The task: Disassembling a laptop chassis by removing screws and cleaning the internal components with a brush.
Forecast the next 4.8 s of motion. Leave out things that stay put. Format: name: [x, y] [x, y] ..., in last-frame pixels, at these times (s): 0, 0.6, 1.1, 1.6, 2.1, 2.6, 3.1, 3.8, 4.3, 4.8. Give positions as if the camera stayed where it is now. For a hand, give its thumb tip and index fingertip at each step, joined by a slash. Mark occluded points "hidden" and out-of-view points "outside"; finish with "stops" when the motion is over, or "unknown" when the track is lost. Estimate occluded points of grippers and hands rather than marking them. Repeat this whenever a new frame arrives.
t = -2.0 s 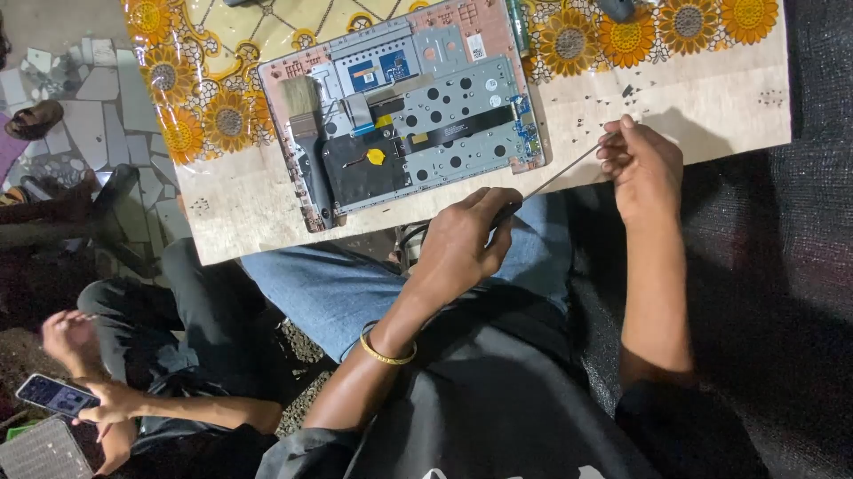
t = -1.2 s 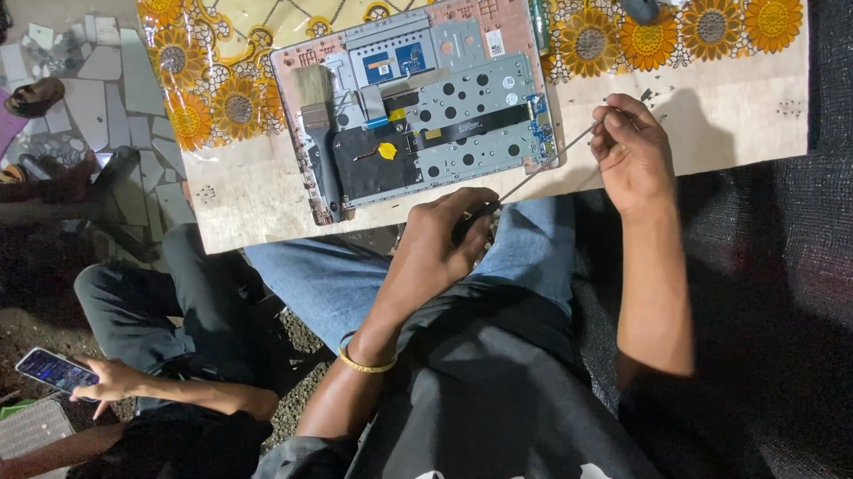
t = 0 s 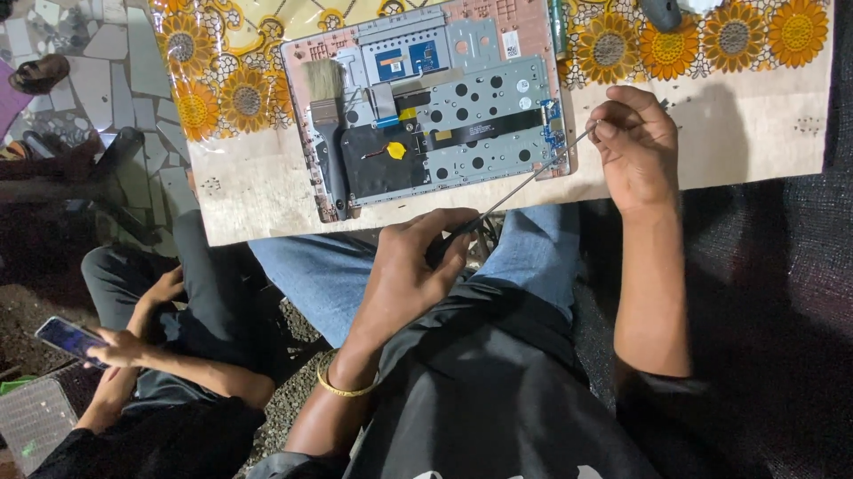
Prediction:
black screwdriver with blue cap: [482, 217] [479, 225] [478, 228] [478, 227] [472, 230] [485, 220] [463, 191] [457, 188] [466, 194] [479, 208]
left hand: [467, 241]/[476, 219] [461, 247]/[476, 221] [458, 246]/[472, 218] [459, 242]/[473, 215] [450, 245]/[470, 219] [461, 263]/[467, 230] [435, 191]/[457, 213] [426, 186]/[446, 205] [437, 195]/[457, 212] [455, 215]/[475, 233]
right hand: [597, 130]/[610, 93] [598, 147]/[609, 110] [606, 139]/[611, 104] [603, 138]/[607, 109] [591, 140]/[598, 114] [580, 128]/[580, 111] [576, 135]/[574, 112] [596, 123]/[582, 114] [601, 124]/[592, 111] [616, 122]/[603, 109]

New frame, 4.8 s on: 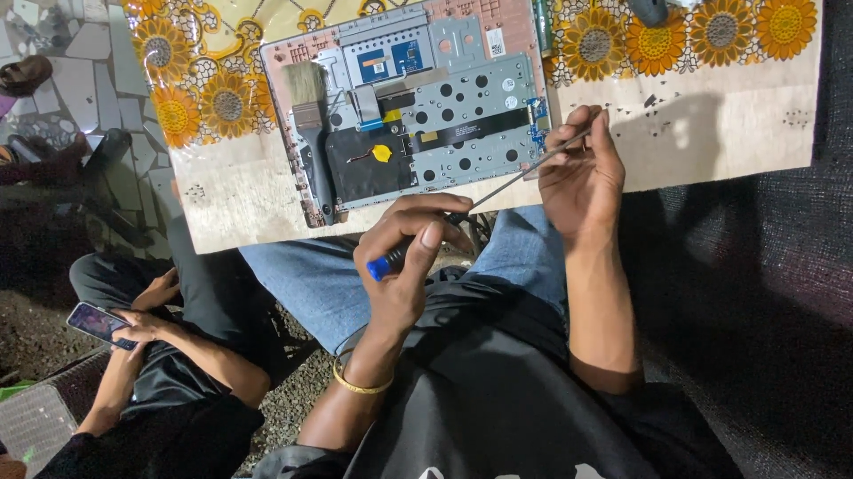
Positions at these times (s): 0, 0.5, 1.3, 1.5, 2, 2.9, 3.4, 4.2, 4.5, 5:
black screwdriver with blue cap: [465, 213] [462, 212] [472, 205] [471, 141] [500, 133] [600, 106] [625, 76] [621, 77] [637, 85] [622, 93]
tiny dark screw: [590, 129] [591, 117] [593, 101] hidden hidden hidden hidden hidden hidden hidden
left hand: [437, 226]/[459, 242] [433, 227]/[456, 238] [453, 225]/[473, 232] [466, 151]/[470, 129] [530, 117]/[518, 121] [620, 114]/[615, 101] [622, 98]/[633, 73] [626, 100]/[630, 83] [634, 107]/[641, 79] [627, 111]/[645, 77]
right hand: [603, 120]/[590, 107] [601, 120]/[586, 109] [599, 120]/[568, 112] [568, 114]/[581, 104] [544, 143]/[559, 121] [655, 94]/[668, 50] [599, 50]/[628, 50] [609, 81]/[619, 42] [605, 84]/[640, 47] [627, 101]/[632, 67]

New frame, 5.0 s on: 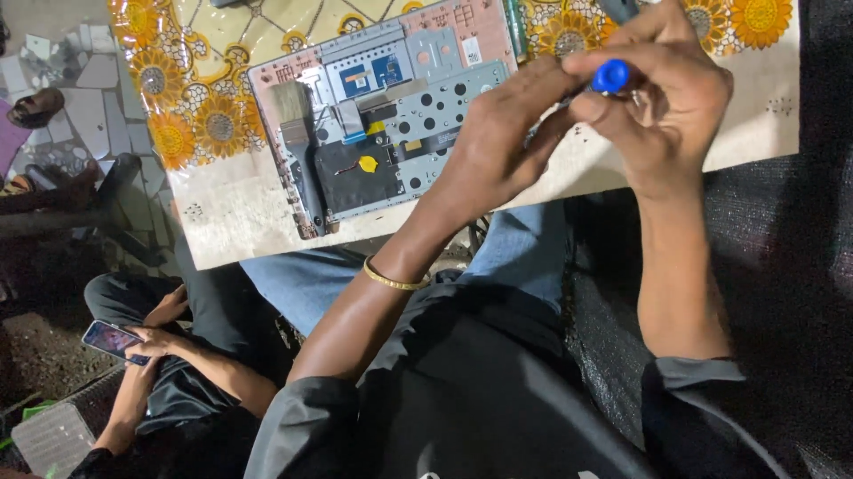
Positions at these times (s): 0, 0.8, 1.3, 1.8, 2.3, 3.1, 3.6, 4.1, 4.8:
black screwdriver with blue cap: [577, 93] [524, 85] [510, 83] [506, 83] [504, 79] [511, 92] [512, 96] [515, 105] [519, 136]
tiny dark screw: hidden hidden hidden hidden hidden [585, 78] [591, 75] [592, 75] [609, 68]
left hand: [584, 110]/[596, 77] [543, 102]/[533, 88] [535, 93]/[530, 64] [529, 94]/[527, 71] [529, 89]/[527, 65] [508, 118]/[503, 90] [505, 122]/[497, 95] [502, 133]/[492, 104] [495, 173]/[493, 142]
right hand: [582, 100]/[586, 67] [656, 58]/[643, 38] [616, 100]/[611, 105] [588, 97]/[591, 99] [590, 99]/[589, 101] [589, 81]/[595, 66] [597, 82]/[597, 64] [595, 82]/[587, 75] [609, 84]/[607, 51]

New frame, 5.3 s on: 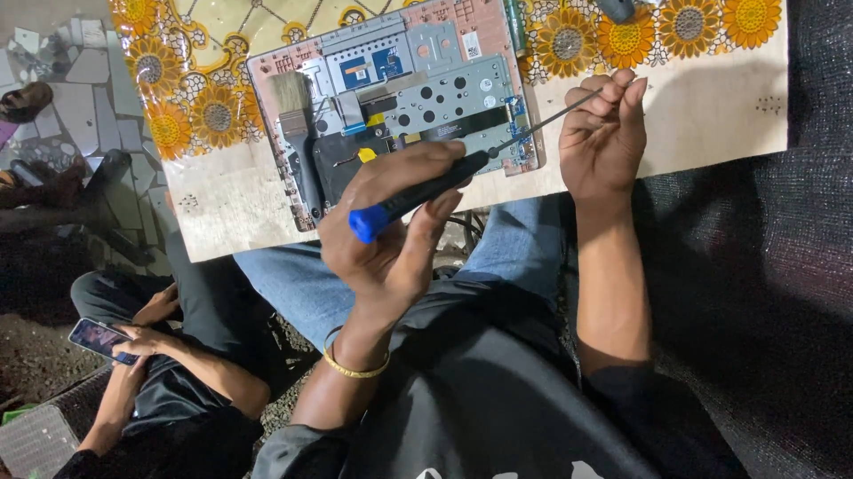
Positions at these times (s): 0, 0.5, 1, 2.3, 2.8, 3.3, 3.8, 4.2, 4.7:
black screwdriver with blue cap: [482, 158] [489, 172] [498, 168] [504, 178] [513, 192] [516, 201] [509, 201] [493, 202] [479, 206]
left hand: [445, 195]/[435, 169] [449, 210]/[445, 182] [446, 213]/[456, 176] [477, 216]/[473, 194] [495, 231]/[488, 216] [501, 239]/[494, 226] [494, 239]/[488, 223] [471, 239]/[466, 222] [457, 241]/[445, 223]
right hand: [638, 89]/[624, 79] [646, 91]/[628, 87] [636, 93]/[624, 94] [619, 83]/[615, 71] [620, 90]/[608, 73] [632, 92]/[620, 78] stops

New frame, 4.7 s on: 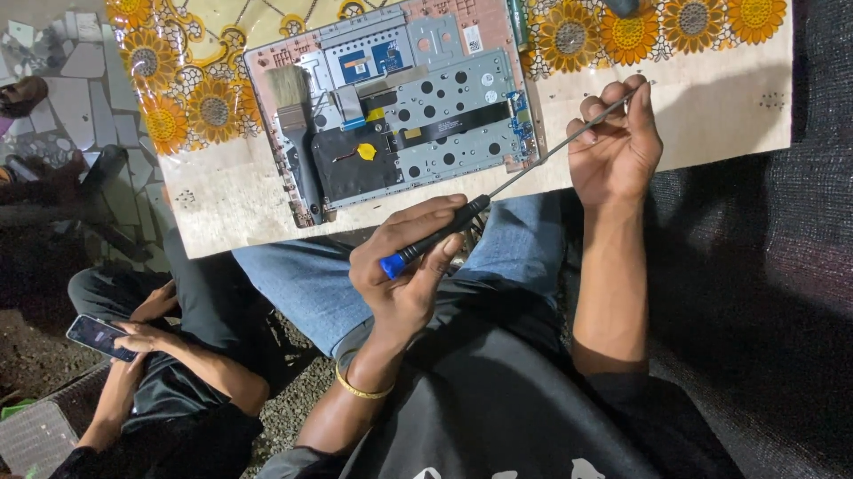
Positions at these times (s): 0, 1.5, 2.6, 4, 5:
black screwdriver with blue cap: [482, 202] [453, 182] [514, 48] [601, 16] [572, 30]
left hand: [461, 238]/[448, 219] [442, 217]/[424, 198] [534, 49]/[519, 31] [600, 32]/outside [572, 52]/[591, 8]
right hand: [640, 92]/[630, 87] [577, 93]/[539, 91] [530, 103]/[536, 90] outside [566, 30]/outside

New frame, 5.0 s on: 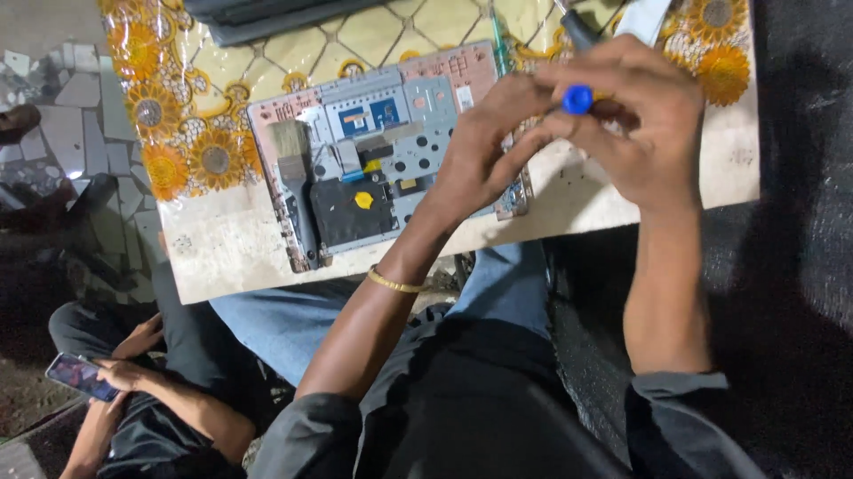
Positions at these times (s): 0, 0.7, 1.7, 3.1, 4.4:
black screwdriver with blue cap: [554, 113] [568, 119] [471, 172] [411, 242] [435, 241]
left hand: [555, 133]/[571, 94] [561, 132]/[571, 113] [490, 174]/[487, 167] [373, 275]/[374, 257] [398, 275]/[398, 255]
right hand: [549, 113]/[548, 76] [552, 103]/[582, 102] [578, 182]/[576, 176] [576, 162]/[571, 152] [582, 167]/[570, 165]

